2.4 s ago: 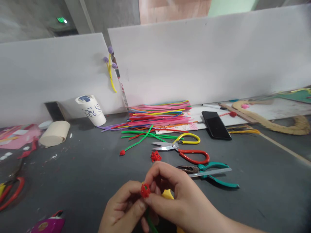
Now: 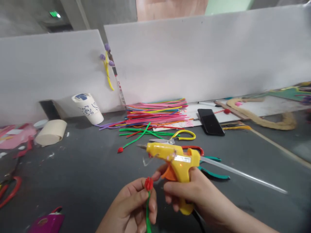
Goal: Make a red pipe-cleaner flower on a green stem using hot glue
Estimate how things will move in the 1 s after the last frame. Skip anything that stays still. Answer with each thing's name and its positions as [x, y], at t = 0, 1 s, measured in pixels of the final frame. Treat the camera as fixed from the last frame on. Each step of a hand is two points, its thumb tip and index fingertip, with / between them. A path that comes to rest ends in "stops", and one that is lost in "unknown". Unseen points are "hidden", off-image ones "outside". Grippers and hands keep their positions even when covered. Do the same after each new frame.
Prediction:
red pipe-cleaner flower on green stem: [148, 202] [138, 196]
yellow hot glue gun: [178, 162] [195, 174]
left hand: [151, 189]/[153, 198] [145, 178]/[141, 186]
right hand: [161, 186]/[157, 178] [171, 184]/[171, 178]

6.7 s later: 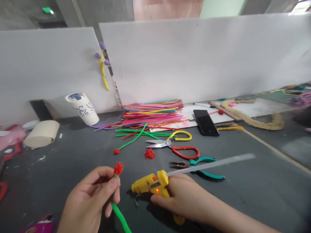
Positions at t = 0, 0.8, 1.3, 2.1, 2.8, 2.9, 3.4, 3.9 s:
red pipe-cleaner flower on green stem: [114, 194] [122, 198] [123, 198] [128, 200] stops
small red pipe-cleaner petal: hidden hidden [150, 154] [136, 174] [137, 173] hidden hidden hidden
left hand: [122, 176]/[117, 176] [131, 178]/[131, 182] [132, 175]/[131, 183] [138, 180]/[139, 186] [140, 181]/[139, 190] [139, 181]/[139, 189] [137, 180]/[138, 189] [136, 179]/[138, 183]
right hand: [153, 197]/[166, 202] [153, 162]/[150, 155] [154, 154]/[147, 153] [141, 175]/[140, 181] [141, 171]/[141, 177] [142, 171]/[141, 178] [138, 183]/[138, 189] [145, 169]/[144, 170]

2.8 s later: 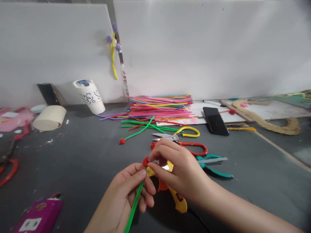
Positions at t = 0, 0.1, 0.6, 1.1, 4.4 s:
red pipe-cleaner flower on green stem: [140, 189] [139, 188] [139, 188] [139, 187] [185, 141]
left hand: [150, 170]/[149, 179] [150, 170]/[149, 178] [148, 169]/[148, 178] [146, 168]/[148, 172] [184, 128]/[174, 114]
right hand: [151, 161]/[152, 166] [154, 160]/[153, 167] [150, 172]/[149, 178] [158, 159]/[157, 160] [176, 132]/[176, 140]

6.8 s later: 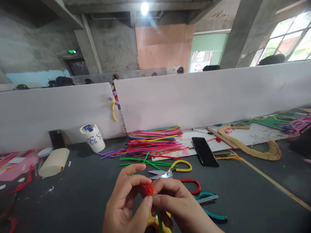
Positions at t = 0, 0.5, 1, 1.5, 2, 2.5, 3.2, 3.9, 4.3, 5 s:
red pipe-cleaner flower on green stem: [156, 206] [157, 206] [156, 205] [145, 229] [140, 232] [118, 231] outside outside outside outside
yellow hot glue gun: [155, 223] [155, 223] [155, 223] [155, 223] [155, 223] [160, 221] [183, 218] outside outside [174, 231]
left hand: [152, 191]/[151, 187] [150, 191]/[151, 187] [153, 188]/[152, 180] [143, 205]/[143, 199] [139, 203]/[138, 205] [126, 202]/[124, 206] [134, 211]/[128, 217] [138, 215]/[136, 221] [137, 216]/[136, 223] [134, 214]/[130, 226]
right hand: [149, 198]/[150, 201] [149, 199]/[151, 202] [150, 193]/[152, 194] [140, 215]/[149, 202] [149, 202]/[154, 213] [169, 232]/[170, 232] [167, 231]/[167, 232] outside outside outside

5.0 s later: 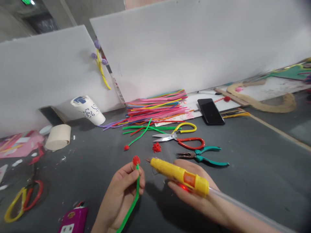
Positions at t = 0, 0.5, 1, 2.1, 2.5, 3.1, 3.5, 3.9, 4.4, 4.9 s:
red pipe-cleaner flower on green stem: [138, 188] [129, 183] [134, 185] [139, 183] [142, 189] [143, 191] [143, 190] [143, 191] stops
yellow hot glue gun: [185, 178] [164, 173] stops
small red pipe-cleaner petal: hidden hidden hidden [157, 145] [145, 164] [146, 163] hidden hidden hidden hidden
left hand: [142, 169]/[140, 178] [132, 165]/[132, 170] [138, 166]/[136, 172] [143, 163]/[140, 168] [148, 170]/[145, 173] [149, 172]/[147, 176] [147, 171]/[146, 174] [148, 177]/[145, 177] [148, 177]/[146, 176] [149, 178]/[148, 178]
right hand: [171, 182]/[181, 185] [163, 181]/[177, 190] [155, 152]/[154, 146] [155, 143]/[154, 142] [148, 164]/[150, 167] [149, 163]/[150, 168] [151, 161]/[150, 165] [149, 178]/[145, 180] [150, 176]/[146, 176] [150, 175]/[146, 176]

